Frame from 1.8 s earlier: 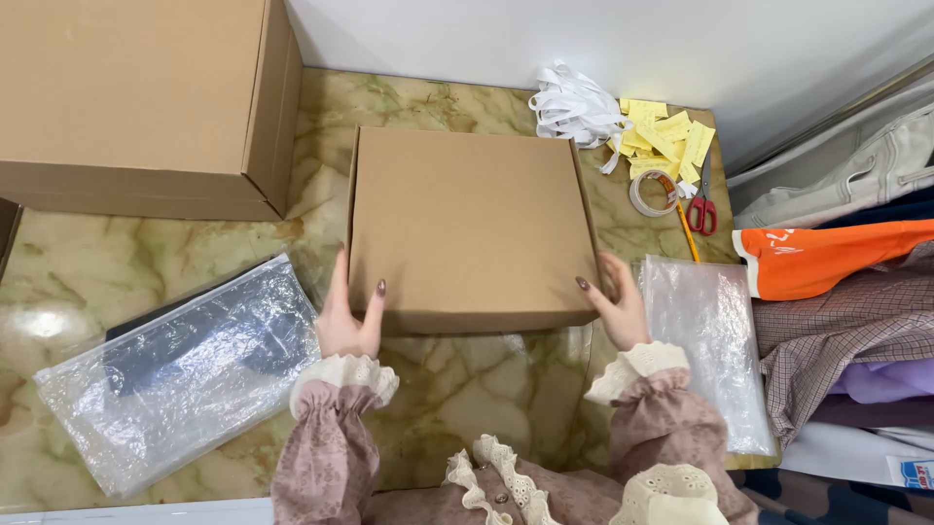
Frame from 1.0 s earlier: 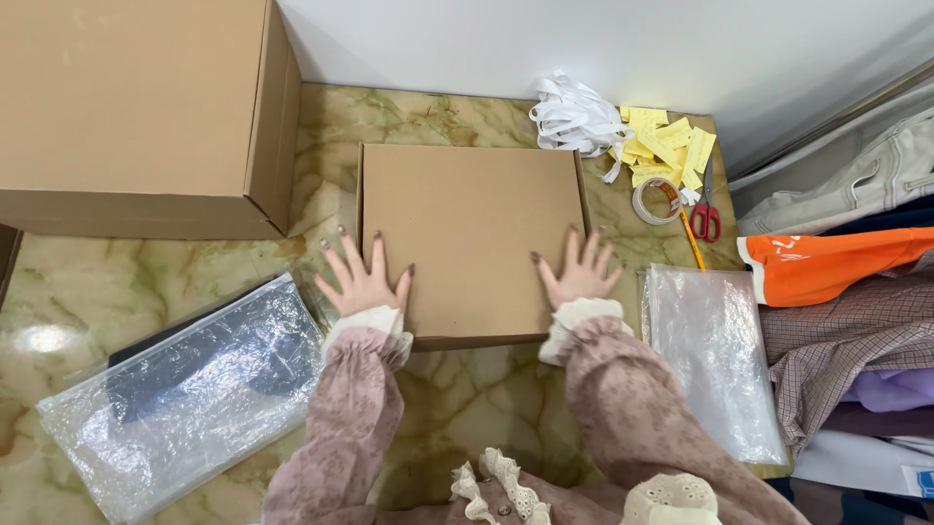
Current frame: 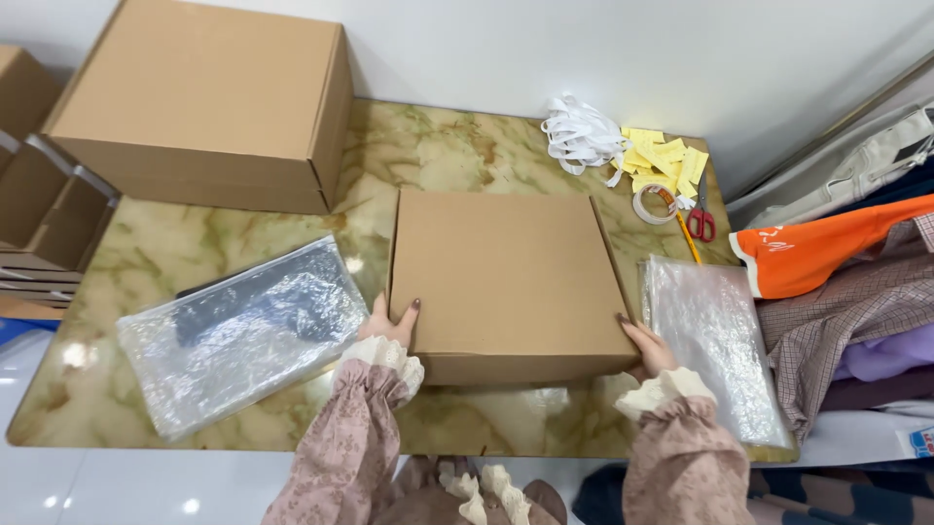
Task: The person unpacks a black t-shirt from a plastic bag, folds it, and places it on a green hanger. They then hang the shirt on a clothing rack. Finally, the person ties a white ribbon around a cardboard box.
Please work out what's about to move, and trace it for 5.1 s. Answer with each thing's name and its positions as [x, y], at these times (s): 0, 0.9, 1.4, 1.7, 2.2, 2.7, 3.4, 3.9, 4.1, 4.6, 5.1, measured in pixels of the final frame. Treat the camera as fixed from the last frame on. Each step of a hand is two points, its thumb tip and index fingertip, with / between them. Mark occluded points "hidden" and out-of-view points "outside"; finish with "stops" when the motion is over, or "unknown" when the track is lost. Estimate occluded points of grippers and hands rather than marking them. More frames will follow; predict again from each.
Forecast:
brown cardboard box: [506, 277] [329, 214] [191, 162] [207, 90] [210, 53] [215, 88] stops
clear plastic zip bag: [241, 332] [241, 332] [241, 332] [241, 332] [241, 332] [241, 332] [252, 336] [267, 294] [263, 279] [310, 300] [346, 309]
black t-shirt: [260, 303] [260, 303] [260, 303] [260, 303] [260, 303] [260, 303] [273, 302] [279, 283] stops
left hand: [417, 302]/[387, 292] [147, 274]/[130, 242] outside [14, 88]/[19, 83] [71, 78]/[39, 42] [83, 102]/[6, 47] [182, 331]/[172, 327] [254, 369]/[241, 367] [258, 376]/[246, 371] [253, 348]/[260, 316] [278, 354]/[269, 303]
right hand: [613, 318]/[623, 312] [482, 282]/[497, 267] [318, 218]/[347, 211] [303, 132]/[331, 124] [277, 88]/[330, 75] [300, 118]/[337, 109] [308, 346]/[368, 337] [294, 282]/[322, 271] [243, 333]/[269, 330] [397, 340]/[404, 343] [450, 383]/[453, 384]

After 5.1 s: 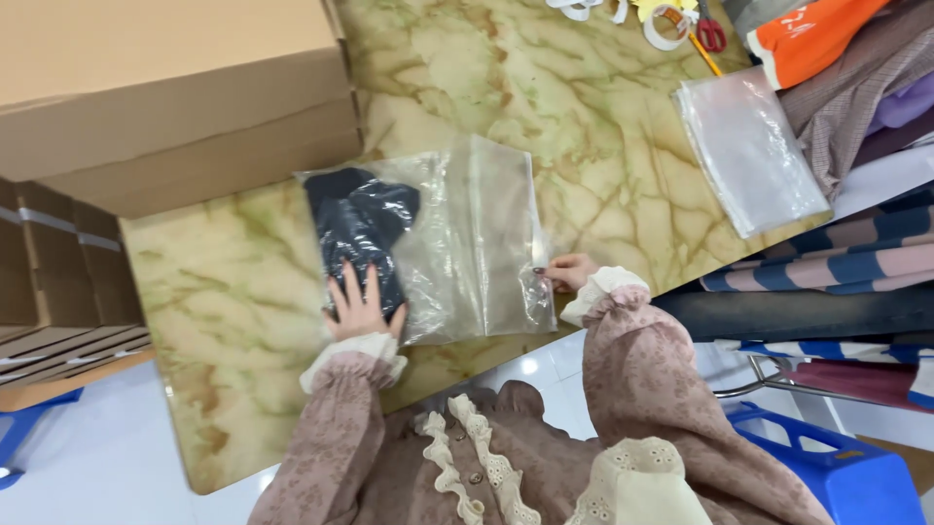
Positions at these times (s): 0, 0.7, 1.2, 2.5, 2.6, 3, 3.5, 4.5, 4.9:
clear plastic zip bag: [435, 245] [444, 245] [440, 250] [444, 242] [451, 247] [445, 253] [459, 256] [443, 252] [468, 251]
black t-shirt: [358, 236] [358, 236] [358, 236] [371, 240] [378, 243] [369, 248] [382, 243] [398, 240] [398, 240]
left hand: [405, 312]/[371, 268] [411, 304]/[374, 269] [568, 307]/[564, 311] [576, 293]/[580, 299] [585, 292]/[591, 302] [591, 301]/[597, 312] [606, 321]/[612, 340] [567, 280]/[557, 274] [599, 259]/[594, 265]
right hand: [540, 274]/[542, 274] [580, 288]/[581, 289] [586, 290]/[595, 299] [585, 294]/[590, 306] [583, 294]/[590, 304] [553, 218]/[553, 222] [549, 147]/[555, 164] [588, 238]/[575, 233] [571, 260]/[566, 255]

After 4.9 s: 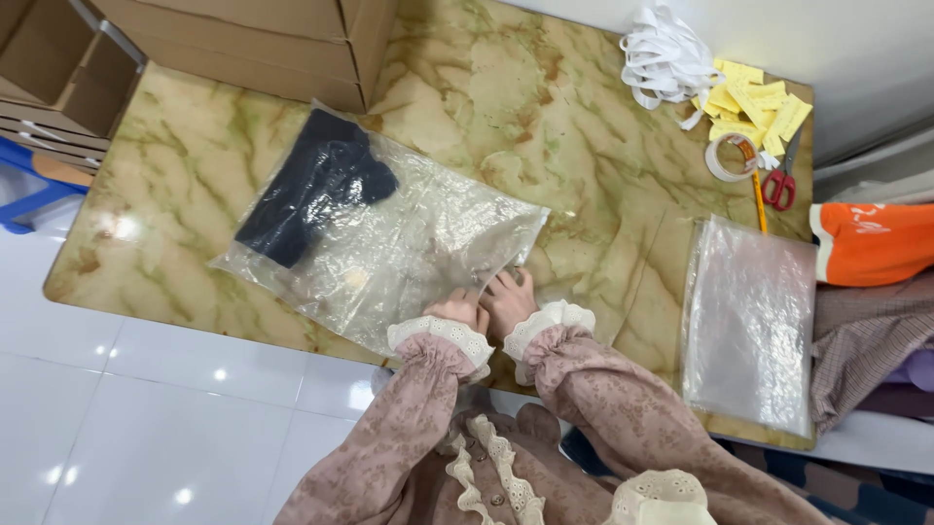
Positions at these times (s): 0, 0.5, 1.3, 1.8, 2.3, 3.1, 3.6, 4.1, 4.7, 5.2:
clear plastic zip bag: [379, 233] [373, 231] [387, 251] [395, 251] [392, 248] [374, 243] stops
black t-shirt: [311, 182] [311, 182] [309, 178] [341, 197] [363, 190] [464, 268] [561, 310] [601, 225] [508, 144] [511, 150]
left hand: [478, 308]/[473, 312] [454, 306]/[447, 321] [270, 254]/[256, 239] [270, 258]/[255, 248] [296, 261]/[264, 245] [384, 253]/[358, 219] [396, 266]/[371, 232] [405, 258]/[372, 229] stops
right hand: [476, 303]/[474, 296] [381, 256]/[365, 217] [281, 244]/[264, 197] [301, 256]/[309, 236] [349, 246]/[340, 186] [465, 310]/[460, 246] [543, 343]/[558, 284] [583, 251]/[615, 208] [506, 194]/[514, 150] [537, 240]/[565, 219]

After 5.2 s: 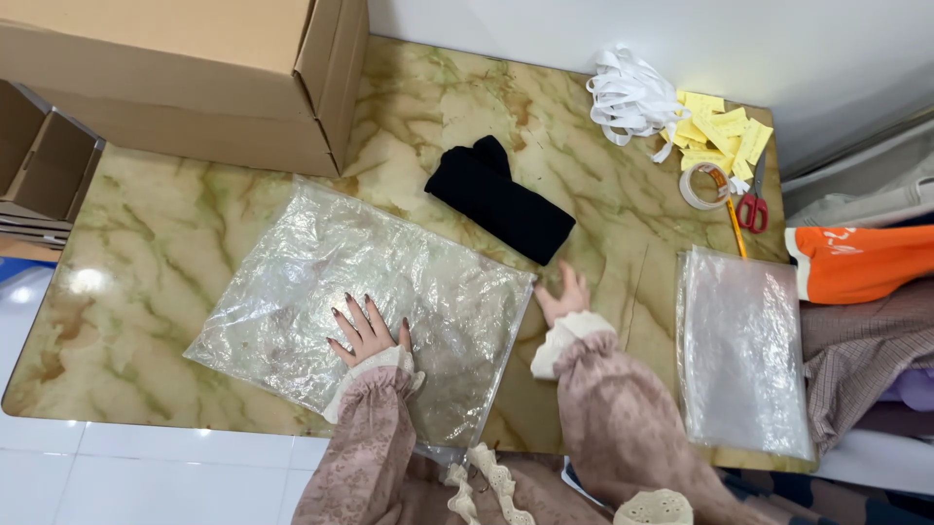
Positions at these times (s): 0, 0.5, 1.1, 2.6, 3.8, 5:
clear plastic zip bag: [368, 309] [370, 313] [377, 329] [405, 318] [619, 358] [738, 333]
left hand: [403, 322]/[366, 299] [406, 337]/[369, 304] [392, 340]/[372, 313] [351, 348]/[330, 327] [519, 430]/[511, 427] [672, 359]/[654, 332]
right hand: [532, 286]/[557, 261] [506, 330]/[515, 328] [493, 344]/[500, 354] [418, 334]/[441, 292] [670, 380]/[670, 372] [724, 357]/[750, 341]

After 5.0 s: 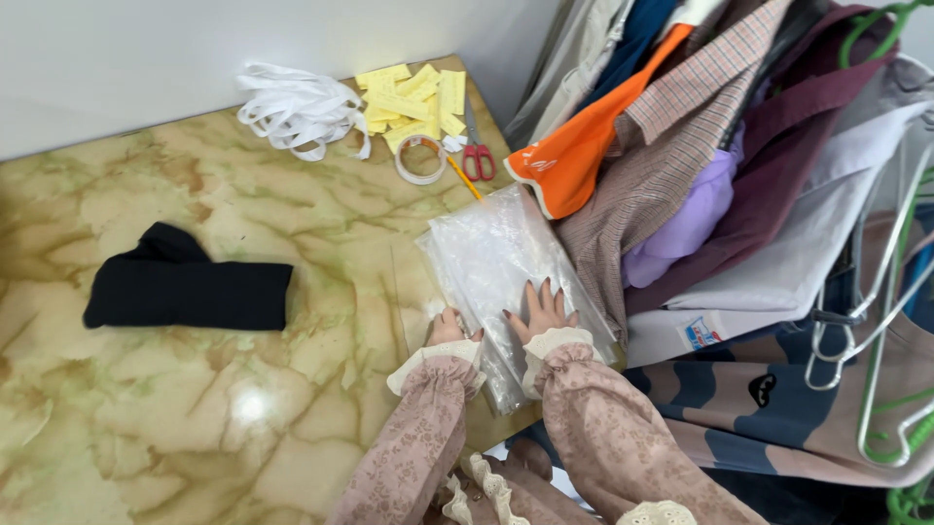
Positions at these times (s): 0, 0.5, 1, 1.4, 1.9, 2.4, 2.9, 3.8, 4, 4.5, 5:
black t-shirt: [187, 287] [187, 287] [180, 295] [198, 297] [171, 353] [200, 359] [232, 323] [176, 350] [162, 363] [133, 407] [95, 417]
left hand: [484, 332]/[457, 315] [328, 348]/[318, 344] [208, 403]/[196, 396] [199, 388]/[191, 382] [207, 351]/[198, 368] [228, 366]/[205, 371] [219, 332]/[226, 330] [215, 387]/[187, 352] [191, 399]/[167, 366] [92, 447]/[60, 441] [147, 407]/[88, 386]
right hand: [510, 313]/[529, 284] [450, 299]/[461, 262] [249, 306]/[261, 256] [265, 326]/[290, 292] [239, 426]/[226, 398] [243, 363]/[262, 331] [270, 332]/[291, 317] [244, 366]/[238, 298] [237, 367]/[220, 299] [304, 324]/[305, 283] [225, 392]/[191, 332]

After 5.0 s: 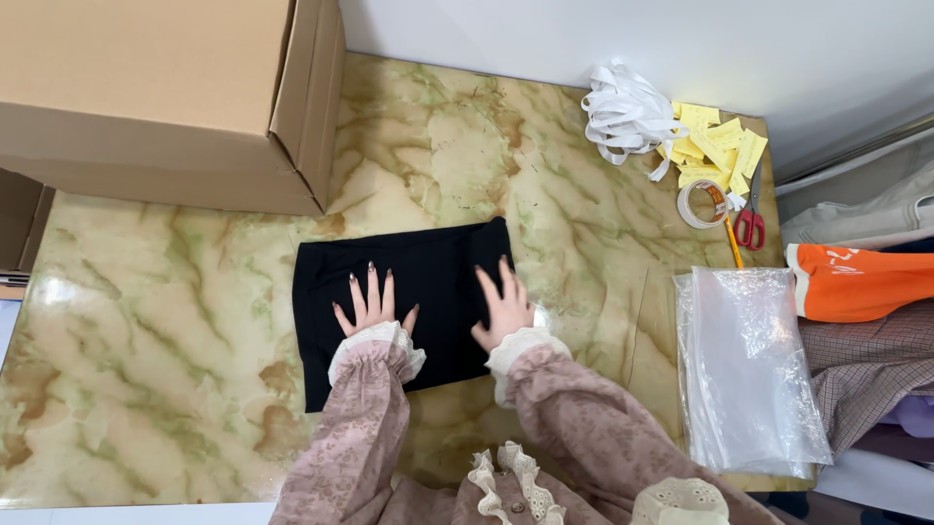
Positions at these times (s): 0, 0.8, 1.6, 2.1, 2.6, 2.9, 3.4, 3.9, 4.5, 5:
black t-shirt: [412, 306] [425, 304] [402, 316] [407, 317] [425, 312] [426, 311] [427, 313] [443, 301] stops
left hand: [417, 310]/[390, 272] [399, 314]/[371, 277] [439, 306]/[412, 267] [435, 308]/[412, 269] [432, 310]/[409, 271] [431, 311]/[407, 271] [432, 313]/[408, 272] [430, 310]/[407, 270] [427, 308]/[408, 272] [425, 267]/[415, 238]
right hand: [478, 329]/[479, 268] [528, 311]/[549, 259] [522, 303]/[553, 259] [599, 289]/[606, 285] [611, 290]/[629, 285] [570, 291]/[588, 300] [565, 287]/[579, 300] [565, 144]/[565, 135] [502, 225]/[509, 208] [461, 207]/[485, 199]

